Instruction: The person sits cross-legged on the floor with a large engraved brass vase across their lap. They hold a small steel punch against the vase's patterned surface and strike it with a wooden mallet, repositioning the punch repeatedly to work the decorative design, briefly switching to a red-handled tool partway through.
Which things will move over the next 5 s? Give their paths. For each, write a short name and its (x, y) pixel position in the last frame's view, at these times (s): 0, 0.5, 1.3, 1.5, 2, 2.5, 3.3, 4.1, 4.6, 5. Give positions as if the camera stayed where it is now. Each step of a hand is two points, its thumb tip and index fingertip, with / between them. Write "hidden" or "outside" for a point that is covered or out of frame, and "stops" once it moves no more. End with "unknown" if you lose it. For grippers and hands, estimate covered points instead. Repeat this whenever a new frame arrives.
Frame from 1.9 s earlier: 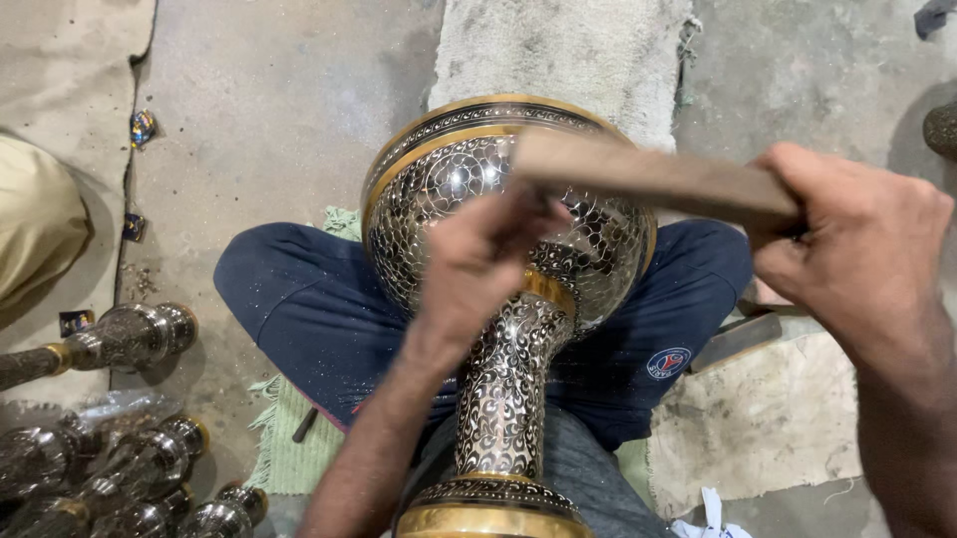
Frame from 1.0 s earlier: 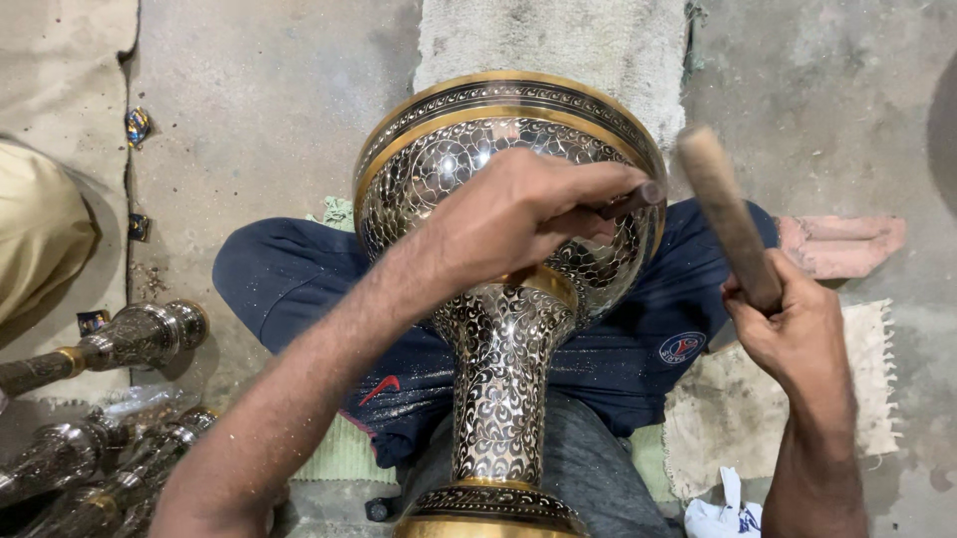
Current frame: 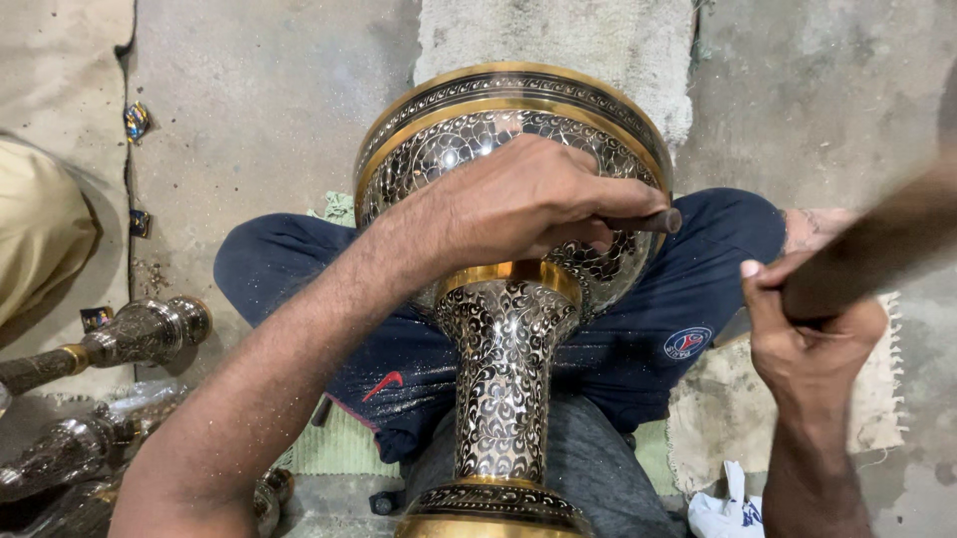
wooden mallet stick: (867, 251) (855, 263) (866, 193) (861, 183) (816, 193) (738, 191) (708, 205) (772, 188) (705, 200) (715, 195)
small steel punch: (646, 221) (657, 203) (659, 201) (660, 202) (662, 202) (645, 200) (627, 209) (634, 205) (632, 208) (642, 210)
left hand: (608, 236)/(661, 210) (623, 225)/(674, 187) (618, 222)/(678, 182) (623, 219)/(686, 184) (606, 202)/(675, 178) (621, 225)/(663, 183) (607, 229)/(644, 191) (601, 216)/(643, 192) (607, 222)/(646, 191) (608, 230)/(653, 194)
right hand: (747, 274)/(761, 276) (761, 268)/(775, 270) (753, 243)/(767, 239) (748, 248)/(768, 245) (755, 249)/(770, 246) (720, 280)/(741, 234) (755, 289)/(788, 209) (761, 270)/(791, 207) (757, 273)/(791, 193) (760, 269)/(774, 208)

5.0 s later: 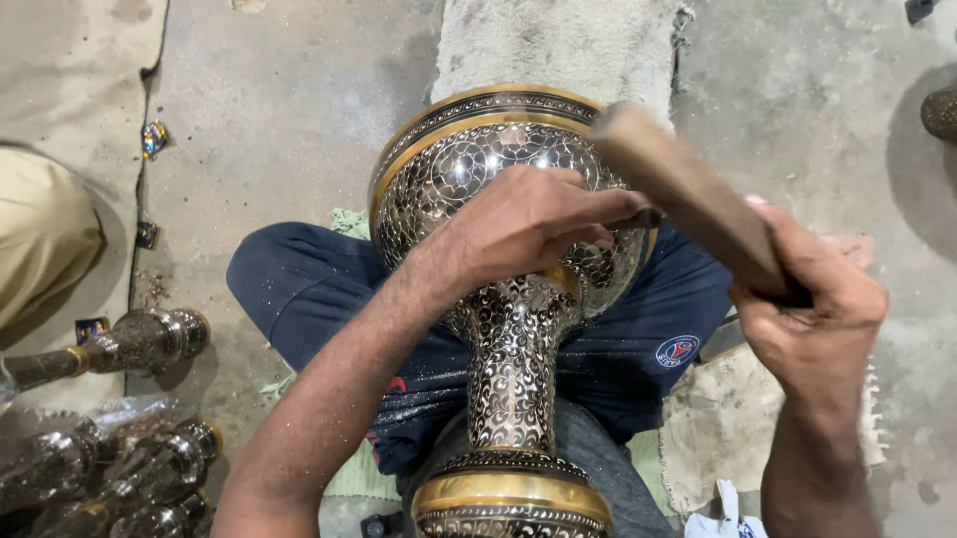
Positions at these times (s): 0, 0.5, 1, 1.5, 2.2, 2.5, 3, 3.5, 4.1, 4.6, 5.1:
wooden mallet stick: (700, 206) (800, 189) (734, 198) (768, 198) (683, 270) (698, 238) (738, 234) (790, 227) (852, 237) (717, 224) (728, 203)
small steel punch: (634, 221) (624, 219) (604, 213) (533, 144) (641, 218) (647, 223) (647, 218) (648, 225) (650, 227) (651, 230) (638, 214)
left hand: (603, 240)/(644, 206) (598, 245)/(636, 201) (591, 240)/(613, 198) (545, 170)/(549, 126) (613, 222)/(655, 193) (631, 241)/(665, 202) (621, 235)/(656, 196) (624, 240)/(649, 209) (617, 243)/(658, 209) (620, 236)/(657, 209) (598, 219)/(651, 191)
right hand: (743, 274)/(752, 216) (725, 270)/(769, 214) (738, 255)/(763, 176) (724, 268)/(766, 221) (687, 338)/(698, 317) (719, 307)/(734, 260) (743, 288)/(761, 278) (733, 288)/(752, 273) (730, 286)/(751, 280) (750, 281)/(755, 252) (740, 280)/(751, 257)

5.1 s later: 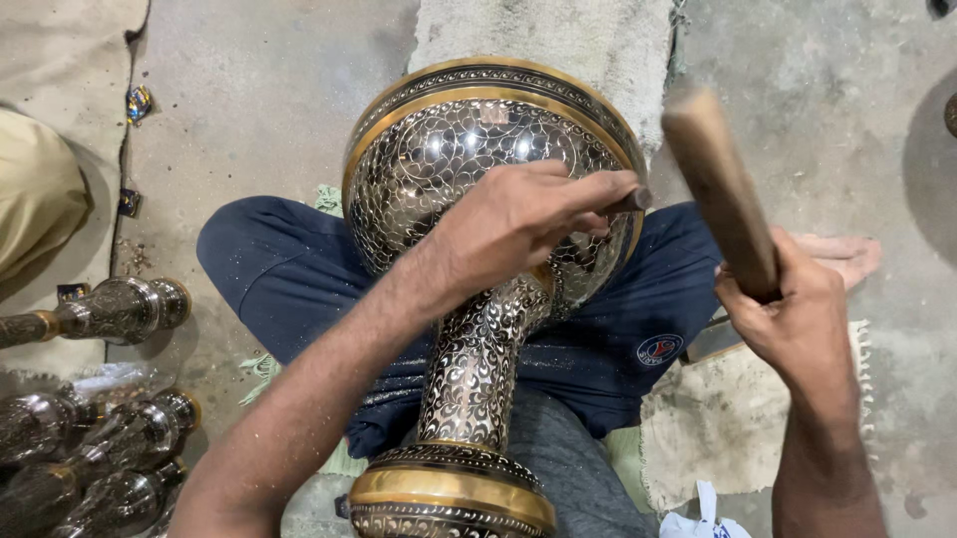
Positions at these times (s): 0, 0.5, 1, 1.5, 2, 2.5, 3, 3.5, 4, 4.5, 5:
wooden mallet stick: (724, 197) (708, 209) (707, 227) (719, 233) (847, 250) (712, 222) (827, 264) (852, 236) (737, 233) (763, 319) (653, 318)
small steel punch: (622, 203) (622, 205) (654, 215) (651, 212) (651, 218) (651, 221) (648, 228) (649, 209) (608, 115) (650, 122) (647, 261)
left hand: (581, 207)/(636, 180) (605, 221)/(640, 191) (624, 226)/(658, 202) (625, 218)/(664, 192) (622, 229)/(657, 202) (625, 233)/(661, 210) (619, 225)/(662, 210) (620, 228)/(655, 203) (588, 140)/(637, 107) (606, 165)/(646, 128) (614, 264)/(648, 268)
right hand: (730, 279)/(743, 255) (736, 275)/(757, 265) (683, 314)/(692, 294) (711, 308)/(724, 296) (710, 295)/(726, 286) (706, 285)/(714, 266) (717, 287)/(726, 277) (711, 295)/(731, 287) (688, 305)/(704, 298) (642, 347)/(658, 344) (594, 378)/(598, 370)

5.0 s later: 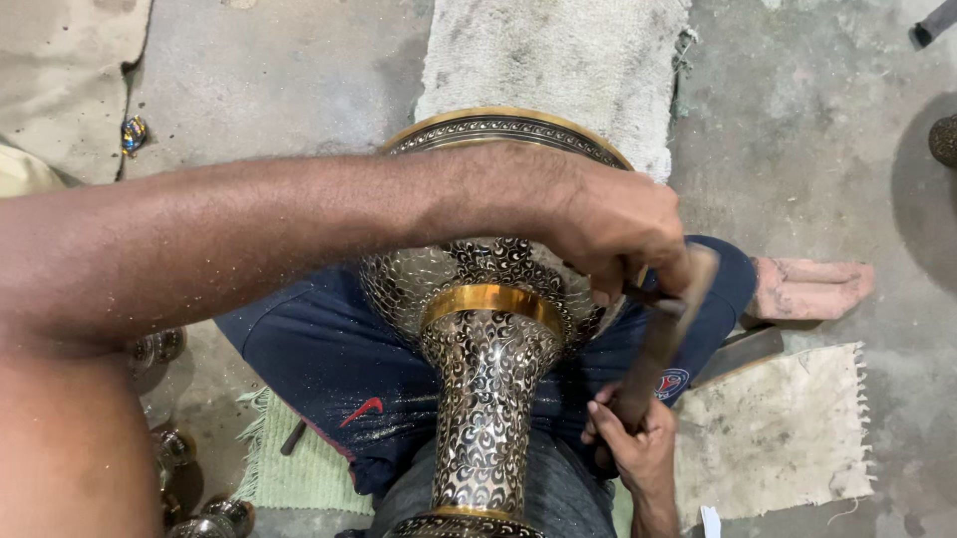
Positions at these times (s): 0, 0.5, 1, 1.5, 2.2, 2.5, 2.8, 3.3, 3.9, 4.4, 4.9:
wooden mallet stick: (655, 347) (649, 334) (760, 428) (688, 357) (638, 344) (718, 381) (714, 395) (720, 374) (709, 350) (785, 423) (687, 350)
small steel punch: (653, 300) (640, 321) (639, 325) (637, 321) stops
left hand: (621, 303)/(654, 306) (606, 312)/(651, 329) (605, 318)/(615, 311) (598, 315)/(623, 317) (606, 311)/(654, 315) (603, 317)/(643, 306) (601, 313)/(631, 304) (597, 317)/(623, 309) (604, 311)/(626, 313) (606, 313)/(613, 305) (609, 313)/(617, 308)
right hand: (597, 407)/(601, 399) (593, 393)/(605, 379) (616, 392)/(637, 397) (596, 381)/(611, 384) (601, 386)/(615, 373) (615, 384)/(631, 391) (622, 381)/(638, 394) (616, 374)/(629, 386) (620, 376)/(632, 387) (626, 375)/(640, 387) (625, 382)/(637, 396)

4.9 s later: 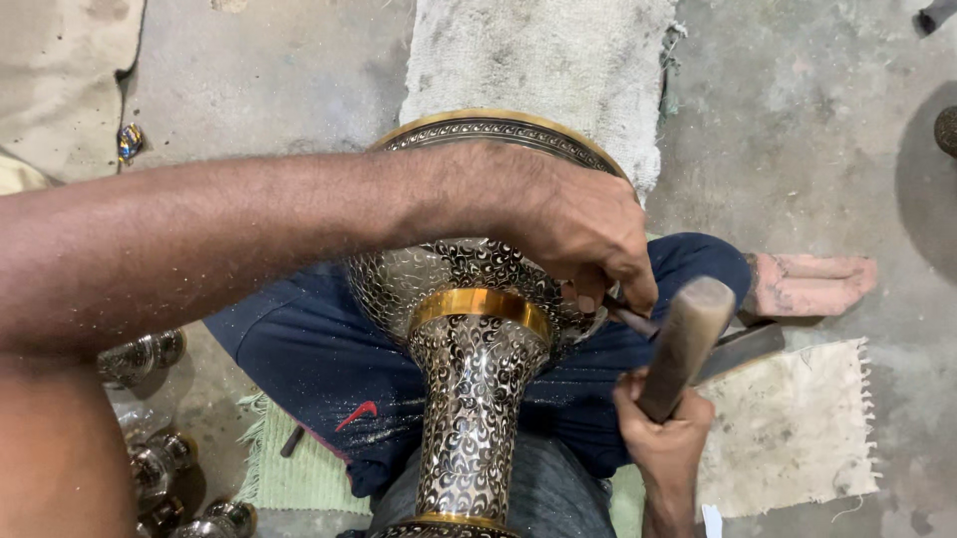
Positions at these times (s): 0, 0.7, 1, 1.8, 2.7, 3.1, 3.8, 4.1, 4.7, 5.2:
wooden mallet stick: (683, 350) (727, 340) (639, 344) (783, 347) (774, 365) (774, 379) (721, 342) (738, 362) (692, 334) (737, 388)
small steel punch: (631, 318) (668, 263) (661, 278) (654, 284) (655, 294) (652, 297) (649, 306) (648, 307) (645, 314) (643, 333)
left hand: (600, 315)/(609, 309) (635, 284)/(662, 263) (632, 287)/(678, 275) (624, 293)/(669, 280) (620, 308)/(667, 285) (618, 305)/(659, 287) (615, 311)/(648, 299) (614, 309)/(649, 298) (610, 309)/(641, 308) (614, 327)/(642, 328)
right hand: (622, 382)/(634, 396) (623, 392)/(642, 387) (610, 409)/(619, 394) (661, 391)/(680, 385) (650, 396)/(666, 394) (646, 388)/(661, 402) (637, 379)/(651, 385) (642, 378)/(657, 373) (624, 383)/(641, 381) (603, 388)/(619, 397)

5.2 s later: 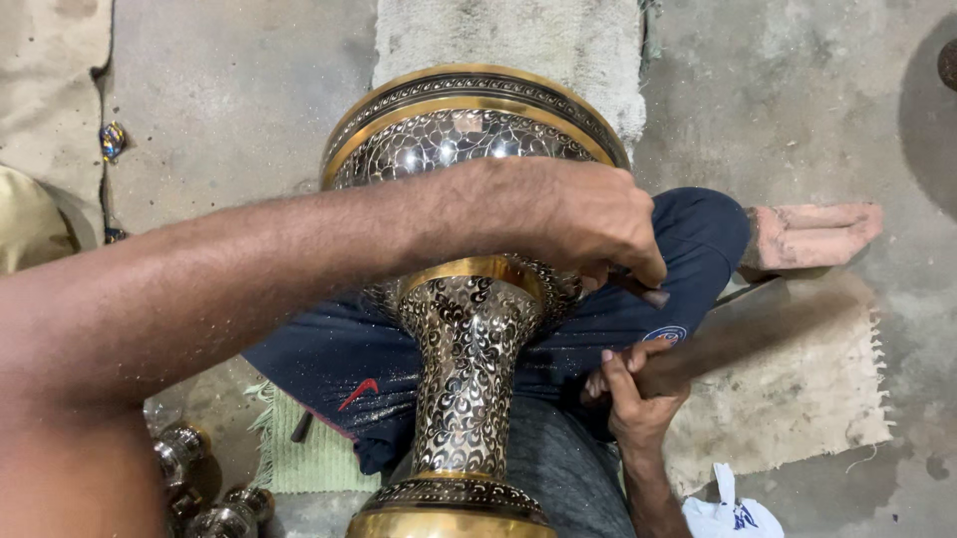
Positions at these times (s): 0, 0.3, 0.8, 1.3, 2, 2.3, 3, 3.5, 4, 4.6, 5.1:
wooden mallet stick: (740, 341) (682, 320) (642, 296) (700, 318) (781, 388) (707, 334) (748, 388) (632, 313) (684, 329) (640, 299) (731, 371)
small steel punch: (640, 290) (635, 296) (634, 294) (641, 289) (633, 298) (628, 299) (626, 300) (623, 309) (623, 309) (633, 301) (628, 300)
left hand: (610, 286)/(640, 285) (601, 292)/(641, 295) (609, 283)/(638, 284) (606, 292)/(641, 284) (602, 288)/(626, 287) (595, 295)/(626, 294) (590, 287)/(612, 286) (591, 293)/(626, 305) (594, 292)/(615, 295) (595, 292)/(621, 286) (601, 291)/(614, 282)
right hand: (605, 351)/(622, 359) (598, 353)/(612, 361) (580, 352)/(593, 356) (604, 353)/(618, 365) (614, 347)/(631, 364) (611, 345)/(626, 360) (612, 345)/(627, 357) (586, 343)/(604, 341) (598, 336)/(616, 342) (586, 347)/(599, 346) (599, 345)/(615, 355)

